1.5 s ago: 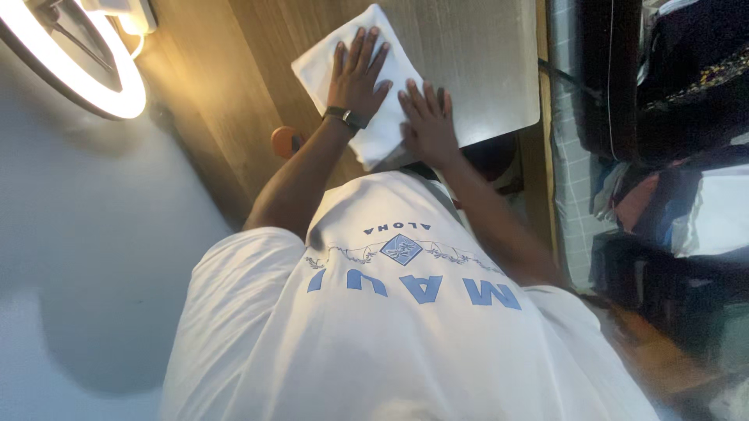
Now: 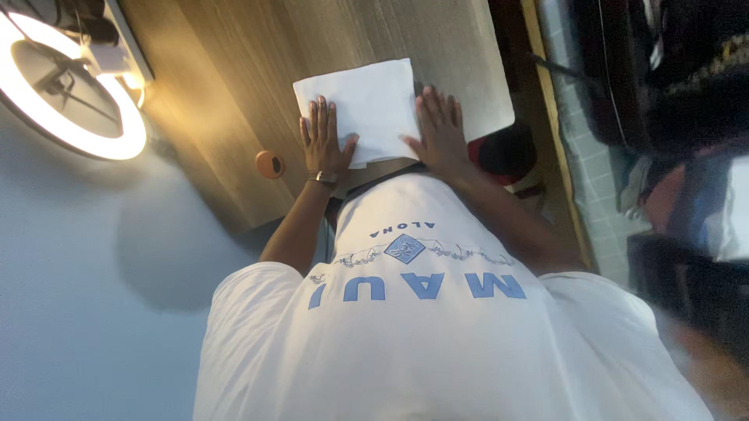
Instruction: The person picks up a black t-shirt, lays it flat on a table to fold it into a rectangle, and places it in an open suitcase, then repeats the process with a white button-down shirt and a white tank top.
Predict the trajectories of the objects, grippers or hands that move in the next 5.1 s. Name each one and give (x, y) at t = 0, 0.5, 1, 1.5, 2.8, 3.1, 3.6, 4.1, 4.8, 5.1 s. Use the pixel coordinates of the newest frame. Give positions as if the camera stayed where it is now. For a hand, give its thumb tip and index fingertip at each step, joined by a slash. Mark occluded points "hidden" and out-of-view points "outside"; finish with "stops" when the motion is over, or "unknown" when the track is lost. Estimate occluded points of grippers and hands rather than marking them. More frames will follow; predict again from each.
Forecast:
folded white garment: (359, 112) (371, 107) (368, 43) (387, 61) (390, 99) (387, 106) (392, 144) (429, 173) (616, 263) (692, 276)
left hand: (354, 137)/(328, 103) (312, 99)/(318, 77) (301, 52)/(296, 28) (333, 123)/(342, 118) (379, 96)/(375, 47) (388, 121)/(385, 76) (386, 169)/(393, 147) (395, 192)/(407, 193) (610, 219)/(607, 207) (694, 234)/(690, 221)
right hand: (406, 139)/(423, 98) (406, 80)/(395, 45) (412, 44)/(411, 28) (437, 113)/(431, 101) (409, 116)/(433, 79) (465, 150)/(490, 143) (414, 163)/(413, 156) (458, 196)/(453, 183) (649, 307)/(640, 287) (728, 329)/(711, 305)

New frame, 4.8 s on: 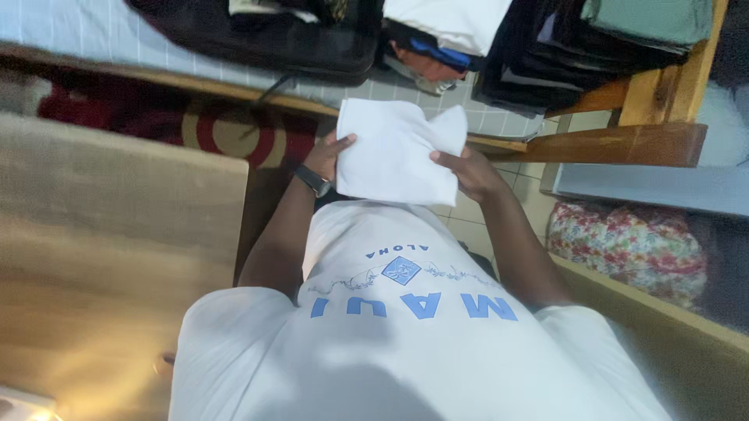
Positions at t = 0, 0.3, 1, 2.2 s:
folded white garment: (397, 151) (445, 95) outside outside
left hand: (353, 136)/(358, 127) (402, 77)/(405, 68) outside (399, 16)/outside
right hand: (431, 155)/(430, 144) (499, 95)/(488, 90) outside (455, 3)/outside

